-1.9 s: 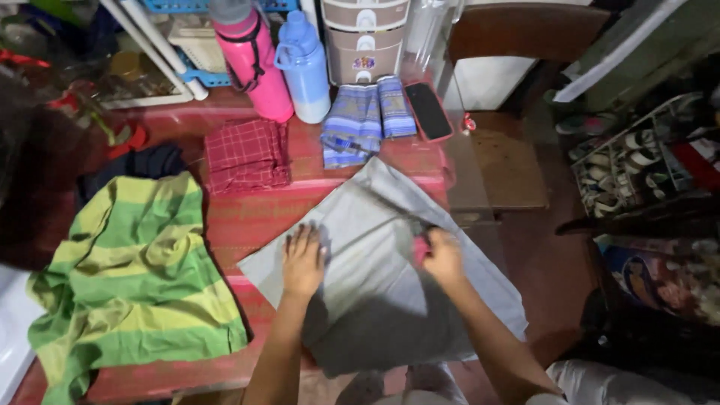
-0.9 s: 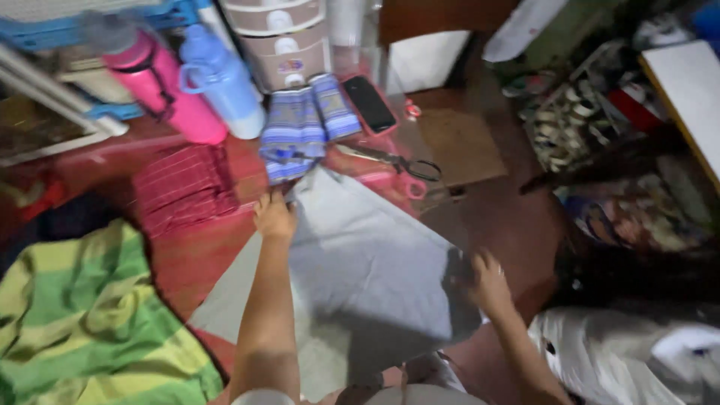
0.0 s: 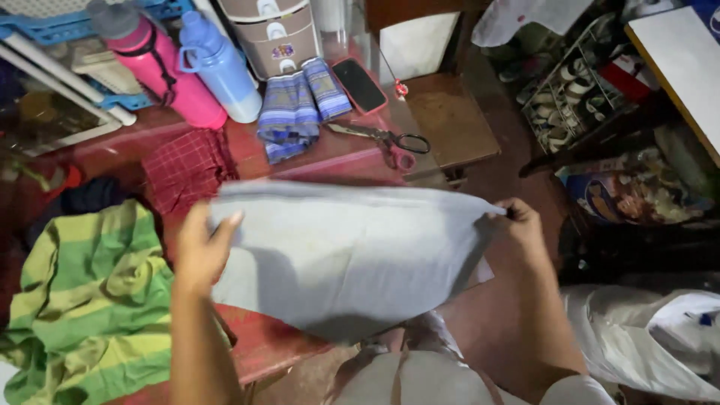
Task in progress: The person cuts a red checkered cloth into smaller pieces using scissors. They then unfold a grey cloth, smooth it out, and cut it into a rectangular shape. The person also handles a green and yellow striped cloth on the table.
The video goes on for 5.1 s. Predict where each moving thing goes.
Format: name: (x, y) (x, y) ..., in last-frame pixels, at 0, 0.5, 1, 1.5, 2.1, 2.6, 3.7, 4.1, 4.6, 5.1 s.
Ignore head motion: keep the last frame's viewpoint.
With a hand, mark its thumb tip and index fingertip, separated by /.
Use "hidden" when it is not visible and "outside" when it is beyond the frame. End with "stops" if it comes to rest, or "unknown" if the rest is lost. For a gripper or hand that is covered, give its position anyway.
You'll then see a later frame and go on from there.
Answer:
grey cloth: (349, 253) (370, 340) (321, 268) (308, 256) (311, 250) (306, 251) (308, 252) (312, 251) stops
left hand: (238, 220)/(223, 203) outside (186, 255)/(176, 256) (252, 257)/(226, 244) (266, 261)/(245, 247) (275, 301)/(251, 287) (238, 388)/(236, 392) (279, 353)/(274, 356) (272, 349)/(260, 351) (255, 350)/(261, 352)
right hand: (489, 220)/(495, 206) (533, 226)/(525, 209) (377, 148)/(375, 134) (333, 205)/(332, 177) (279, 250)/(266, 231) (322, 257)/(314, 237) (309, 349)/(296, 331) (258, 337)/(267, 318) (277, 347)/(268, 337) (269, 352)/(276, 341)

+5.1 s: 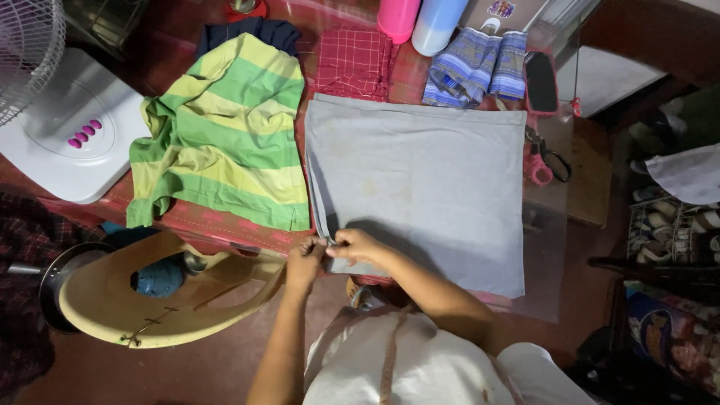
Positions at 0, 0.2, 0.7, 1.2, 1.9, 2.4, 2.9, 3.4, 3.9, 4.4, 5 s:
grey cloth: (419, 191) (419, 190) (410, 192) (409, 189) (411, 188) (414, 192) (412, 190) (411, 187) (409, 188) (415, 204) (407, 203)
scissors with pink and black handles: (538, 151) (538, 151) (538, 151) (538, 151) (538, 151) (538, 151) (538, 151) (538, 151) (543, 158) (550, 173) (560, 211)
left hand: (324, 241)/(327, 246) (324, 243)/(329, 244) (292, 245)/(288, 242) (402, 249)/(403, 220) (378, 256)/(381, 239) (296, 217)/(320, 222) (305, 239)/(298, 233) (301, 232)/(301, 207) (319, 234)/(304, 202) (315, 140)/(311, 134) (315, 110)/(311, 108)
right hand: (328, 252)/(335, 248) (331, 244)/(335, 243) (446, 181)/(439, 183) (486, 121)/(484, 129) (449, 142)/(449, 142) (325, 224)/(324, 224) (393, 244)/(395, 230) (461, 258)/(475, 235) (539, 185)/(543, 168) (545, 205)/(556, 203) (551, 245)/(564, 243)

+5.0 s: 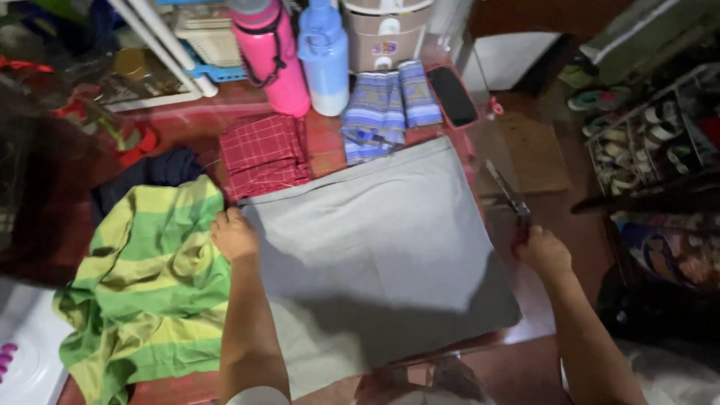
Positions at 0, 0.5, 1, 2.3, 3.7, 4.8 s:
grey cloth: (371, 261) (371, 245) (388, 262) (405, 267) stops
scissors with pink and black handles: (518, 207) (539, 244) (562, 347) (569, 373) (562, 371) (619, 390)
left hand: (241, 213)/(236, 213) (364, 271)/(341, 251) (520, 331)/(513, 306) (513, 311)/(520, 314) (514, 312)/(521, 319) (510, 318)/(516, 322)
right hand: (523, 246)/(534, 238) (530, 268)/(549, 269) (568, 377)/(565, 377) (601, 402)/outside (593, 404)/outside outside

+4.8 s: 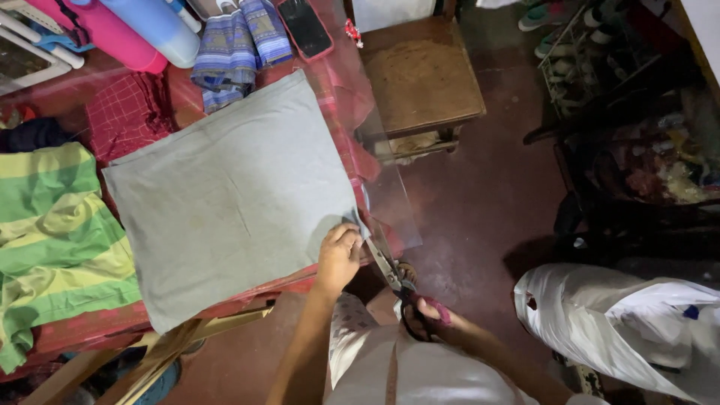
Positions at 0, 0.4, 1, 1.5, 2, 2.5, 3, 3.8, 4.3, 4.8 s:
scissors with pink and black handles: (402, 287) (398, 276) (399, 270) (396, 269) (395, 276) (407, 278) (398, 273) (388, 259) (384, 251) (383, 255)
left hand: (356, 241)/(359, 244) (363, 244)/(367, 243) (366, 245)/(368, 246) (372, 244)/(370, 242) (358, 235)/(359, 236) (365, 237)/(368, 236) (368, 241)/(369, 242) (367, 238)/(365, 241) (351, 232)/(351, 233) (350, 216)/(348, 211)
right hand: (420, 299)/(421, 329) (403, 292)/(414, 316) (385, 264)/(384, 273) (401, 279)/(406, 289) (404, 295)/(412, 312) (425, 296)/(429, 317) (411, 289)/(413, 313) (393, 271)/(402, 288) (401, 257)/(395, 282) (402, 264)/(395, 287)

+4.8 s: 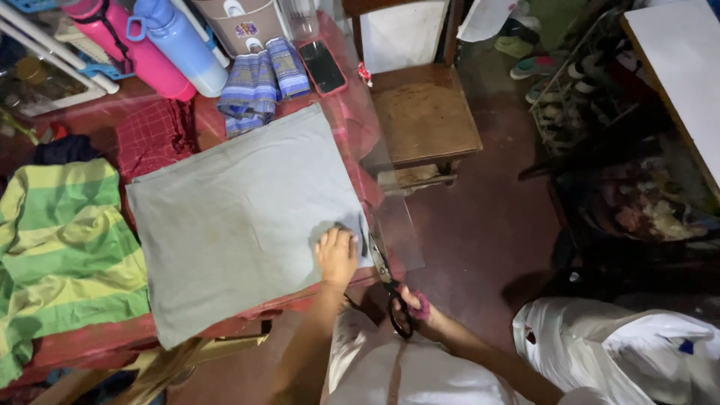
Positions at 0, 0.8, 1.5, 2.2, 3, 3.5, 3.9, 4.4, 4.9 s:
grey cloth: (245, 223) (235, 220) (238, 221) (244, 222) (240, 208) (241, 209) (243, 207) (244, 212) (243, 204)
scissors with pink and black handles: (386, 277) (384, 272) (373, 253) (364, 223) (355, 189) (353, 180) (353, 181) (349, 177) (345, 172)
left hand: (356, 238)/(353, 233) (360, 243)/(359, 219) (358, 249)/(356, 250) (361, 248)/(357, 248) (350, 242)/(349, 243) (350, 246)/(348, 247) (343, 243)/(344, 243) (333, 159)/(330, 162) (332, 142)/(329, 142)
right hand: (403, 285)/(396, 308) (390, 286)/(392, 291) (383, 259)/(376, 282) (375, 216)/(370, 240) (368, 184)/(364, 210) (364, 174)/(363, 198) (364, 172)/(363, 196) (349, 190)/(362, 211) (353, 185)/(358, 204)

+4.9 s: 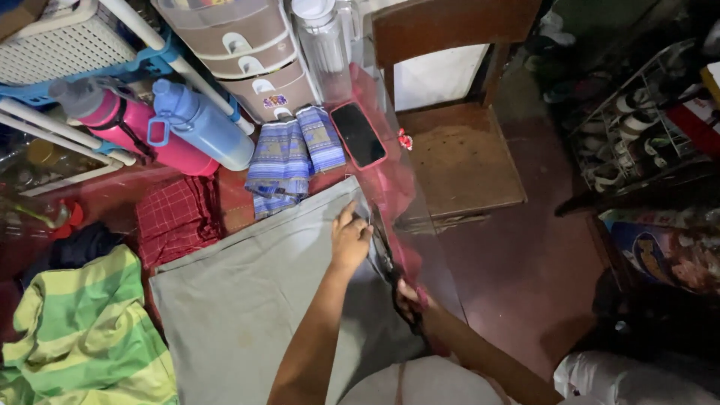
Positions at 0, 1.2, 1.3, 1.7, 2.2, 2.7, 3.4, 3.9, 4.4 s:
scissors with pink and black handles: (388, 264) (384, 266) (385, 265) (385, 271) (386, 274) (383, 266) (390, 272) (379, 248) (379, 246)
left hand: (371, 226)/(367, 225) (357, 207)/(346, 193) (353, 206)/(349, 202) (348, 217)/(344, 202) (349, 214)/(342, 198) (345, 216)/(339, 201) (342, 217)/(341, 208) (349, 215)/(339, 204) (351, 211)/(339, 202)
right hand: (399, 282)/(404, 303) (386, 289)/(399, 293) (386, 291)/(406, 296) (401, 293)/(396, 288) (396, 292)/(405, 322) (394, 295)/(398, 289) (404, 301)/(421, 311) (384, 271)/(391, 264) (384, 265)/(388, 265)

